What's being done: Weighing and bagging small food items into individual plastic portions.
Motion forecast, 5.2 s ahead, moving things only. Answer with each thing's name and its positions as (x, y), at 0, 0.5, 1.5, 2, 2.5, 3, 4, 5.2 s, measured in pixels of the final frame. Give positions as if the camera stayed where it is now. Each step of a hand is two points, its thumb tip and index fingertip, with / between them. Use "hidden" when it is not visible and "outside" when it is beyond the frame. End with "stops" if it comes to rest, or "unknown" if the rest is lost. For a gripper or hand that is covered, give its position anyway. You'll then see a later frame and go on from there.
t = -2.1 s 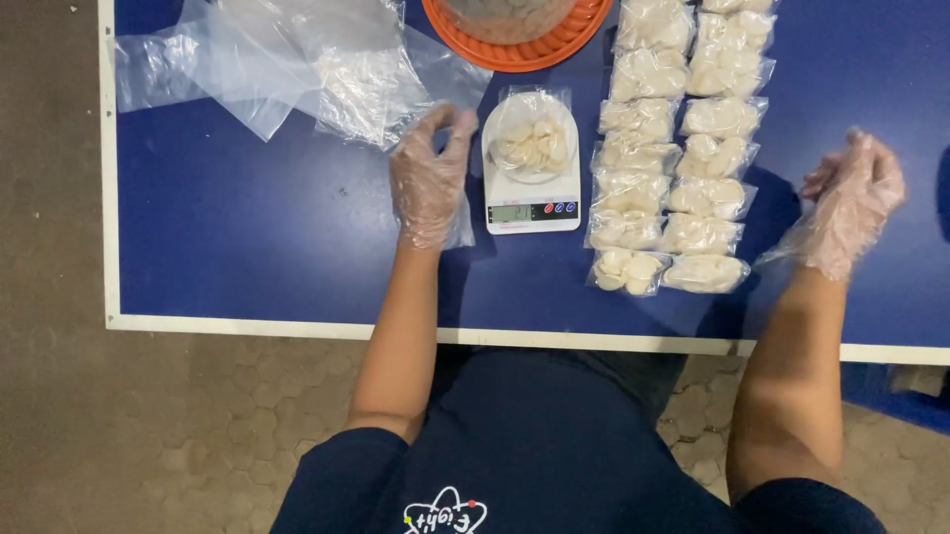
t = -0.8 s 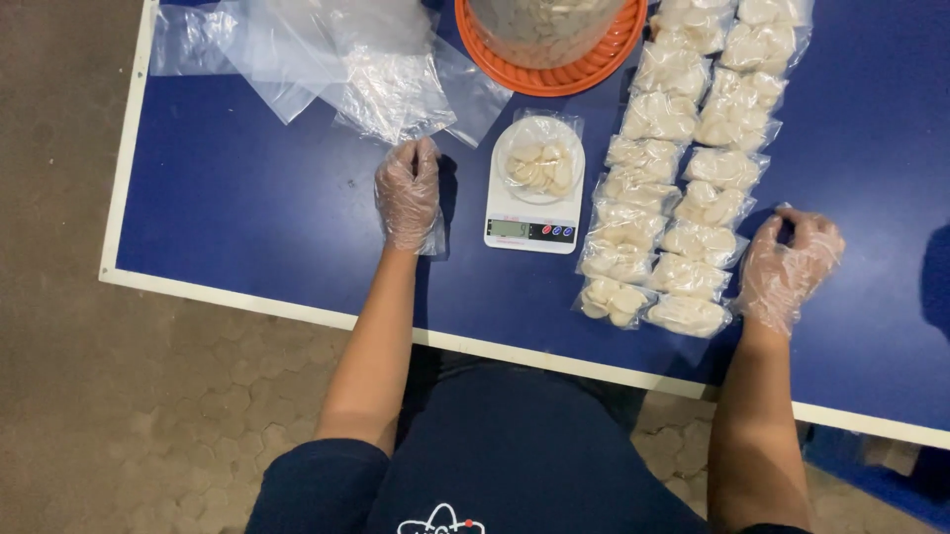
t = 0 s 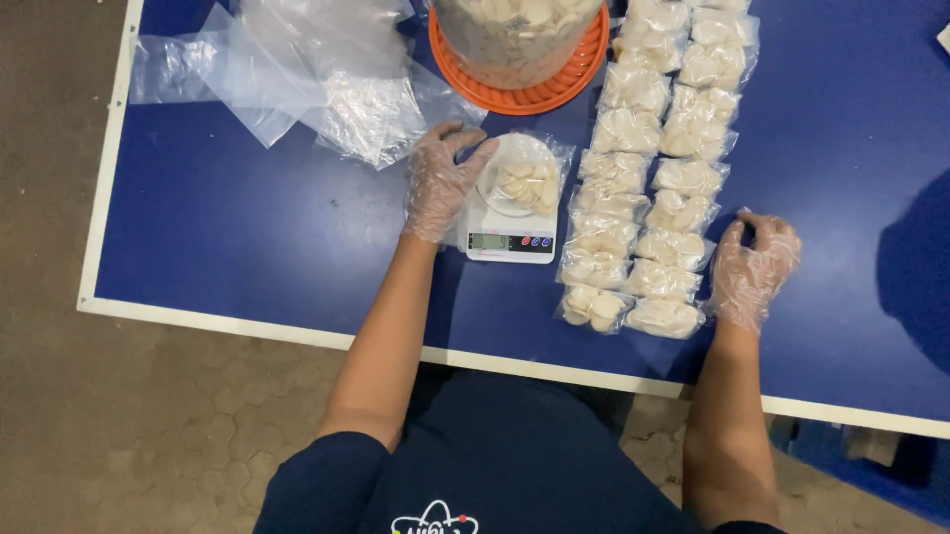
clear plastic bag filled with crackers: (530, 181) (539, 196) (517, 179) (529, 199) (551, 198) (521, 231) (550, 212) (548, 222)
left hand: (493, 144)/(480, 135) (524, 173)/(514, 123) (509, 137)/(489, 79) (560, 219)/(554, 174) (543, 200)/(545, 178) (492, 123)/(520, 120) (534, 203)/(548, 180) (563, 258)/(564, 190)
right hand: (743, 225)/(741, 214) (743, 222)/(741, 213) (529, 206)/(547, 149) (533, 178)/(535, 157) (554, 222)/(560, 145) (517, 246)/(522, 213) (589, 214)/(572, 179) (559, 230)/(562, 199)

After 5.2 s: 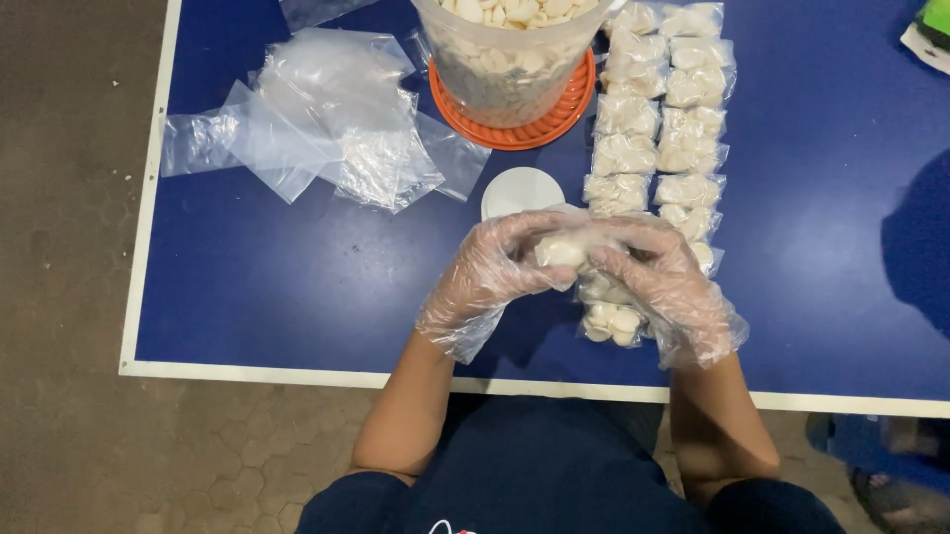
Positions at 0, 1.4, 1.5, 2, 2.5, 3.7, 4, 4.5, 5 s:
clear plastic bag filled with crackers: (567, 249) (572, 250) (569, 254) (586, 145) outside (637, 26) (640, 21) (643, 13) (643, 13)
left hand: (589, 282)/(581, 219) (565, 233)/(563, 210) (554, 223)/(551, 207) (480, 223)/(479, 205) (434, 221)/(442, 214) (428, 214)/(441, 211) (411, 198)/(420, 201) (458, 178)/(434, 154) (430, 166)/(427, 172)
right hand: (579, 256)/(578, 227) (565, 276)/(563, 226) (555, 269)/(554, 227) (600, 152)/(594, 121) outside (625, 22)/outside (626, 14)/outside (752, 178)/(756, 159) (740, 218)/(732, 209)

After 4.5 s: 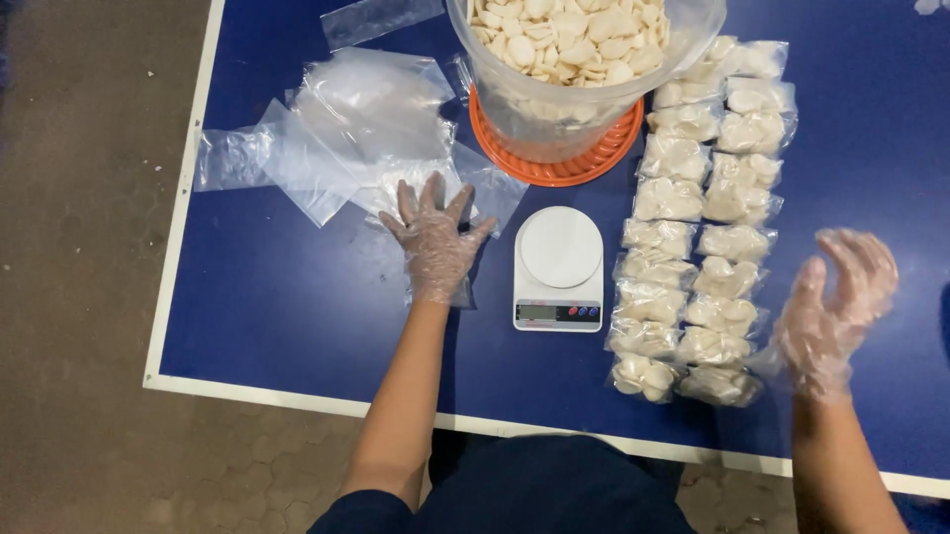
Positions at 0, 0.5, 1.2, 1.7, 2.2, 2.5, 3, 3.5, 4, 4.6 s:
small clear plastic bag: (488, 190) (477, 191) (519, 247) (628, 301) (580, 278) (586, 278) (597, 289) (532, 275) (537, 238) (556, 312)
crinkled stack of clear plastic bags: (408, 190) (403, 193) (412, 237) stops
left hand: (492, 217)/(468, 188) (465, 206)/(461, 210) (487, 288)/(481, 274) (646, 322)/(623, 296) (626, 327)/(591, 287) (569, 290)/(572, 282) (579, 301)/(585, 301) (608, 304)/(599, 315) (621, 319)/(617, 336) (606, 371)/(607, 249)
right hand: (815, 257)/(822, 236) (801, 304)/(793, 294) (523, 270)/(528, 262) (633, 302)/(646, 302) (641, 305)/(653, 307) (628, 309)/(644, 317) (619, 357)/(625, 358) (581, 327)/(570, 300) (612, 298)/(592, 275) (585, 343)/(562, 326)

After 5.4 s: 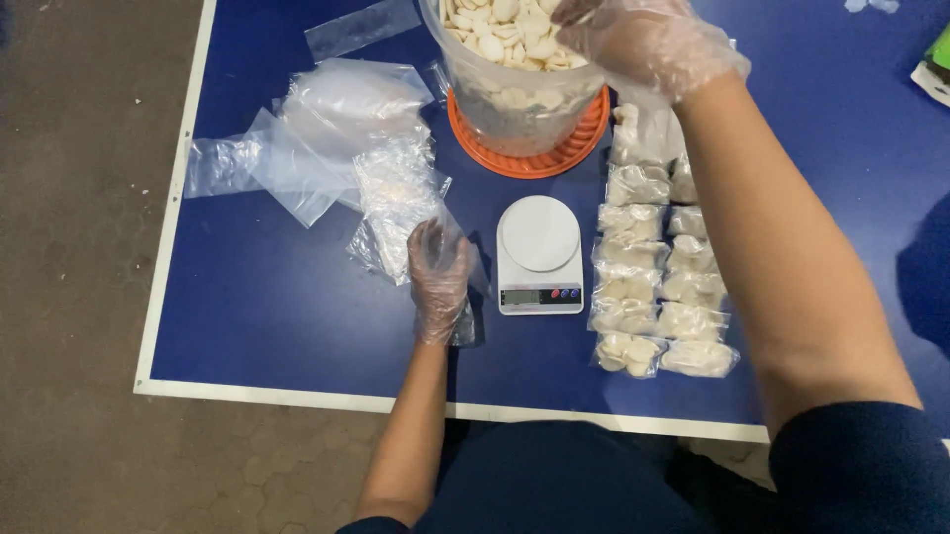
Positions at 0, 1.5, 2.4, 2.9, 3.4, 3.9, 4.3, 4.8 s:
small clear plastic bag: (454, 252) (477, 222) (472, 214) (472, 213) (472, 210) (475, 210) (476, 218) (479, 225)
handful of pale crackers: hidden hidden hidden hidden hidden (544, 17) (485, 211) (481, 226)
left hand: (468, 245)/(435, 222) (499, 223)/(461, 188) (495, 219)/(460, 192) (493, 218)/(461, 193) (493, 215)/(460, 191) (496, 213)/(458, 190) (500, 220)/(457, 190) (495, 225)/(466, 196)
right hand: (560, 30)/(554, 24) (502, 204)/(482, 202) (529, 34)/(516, 19) (531, 74)/(512, 58) (500, 30)/(512, 32) (571, 19)/outside (487, 230)/(484, 221) (476, 226)/(482, 218)

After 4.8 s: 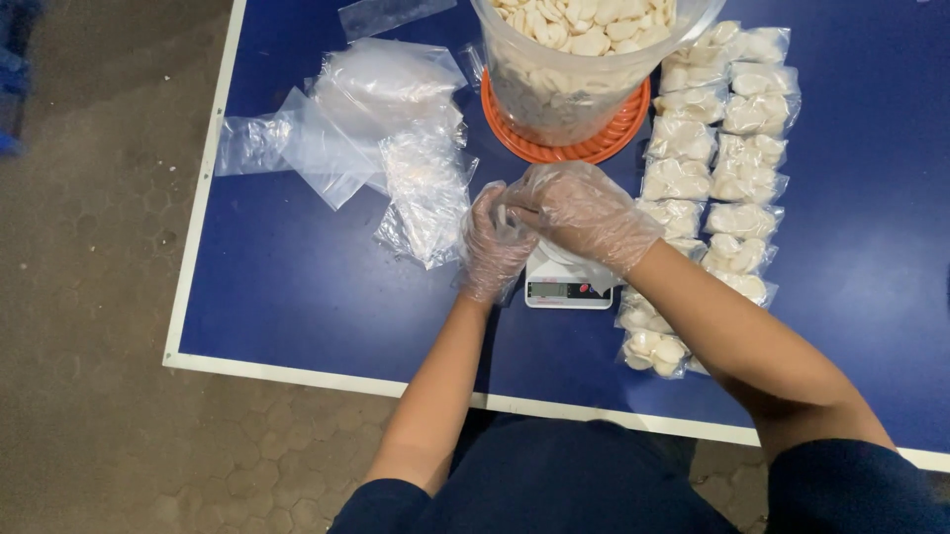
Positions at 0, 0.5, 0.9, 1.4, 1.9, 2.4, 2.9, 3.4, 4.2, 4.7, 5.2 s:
handful of pale crackers: (514, 217) (527, 208) (538, 201) hidden hidden hidden hidden hidden hidden hidden hidden
handful of pale crackers: hidden hidden hidden hidden hidden hidden hidden hidden hidden (646, 46) (502, 199)
left hand: (525, 216)/(498, 185) (544, 219)/(493, 186) (529, 199)/(469, 175) (522, 198)/(480, 182) (524, 204)/(487, 180) (517, 206)/(483, 178) (525, 202)/(488, 182) (514, 195)/(487, 180) (513, 194)/(490, 178) (516, 195)/(492, 181) (526, 199)/(489, 178)
right hand: (509, 216)/(514, 208) (513, 236)/(533, 219) (518, 215)/(538, 203) (500, 211)/(490, 216) (538, 215)/(557, 219) (512, 201)/(532, 211) (498, 199)/(524, 216) (565, 6)/(575, 32) (629, 39)/(610, 29) (594, 42)/(623, 8) (520, 200)/(502, 189)

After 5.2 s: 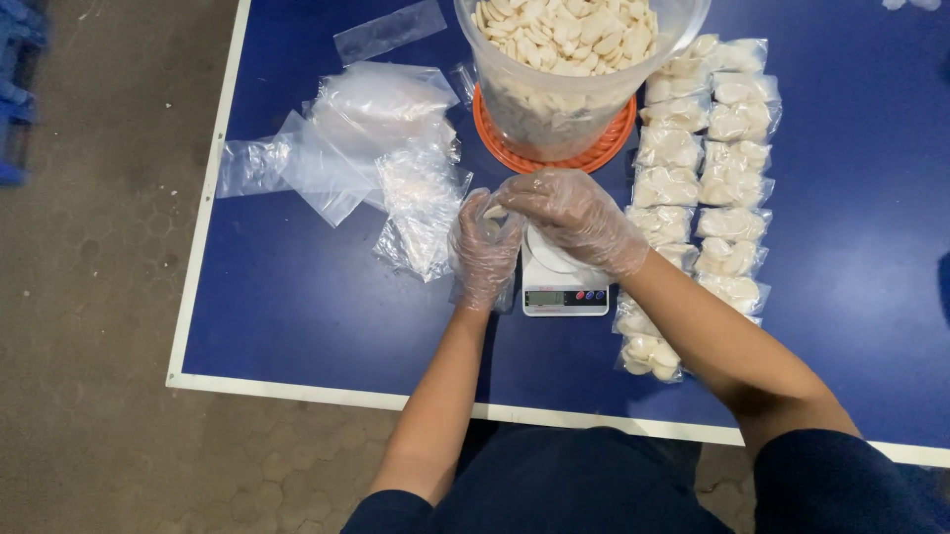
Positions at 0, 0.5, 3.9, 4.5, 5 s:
right hand: (513, 212)/(496, 202) (546, 29)/(553, 12) outside (492, 203)/(492, 211) outside

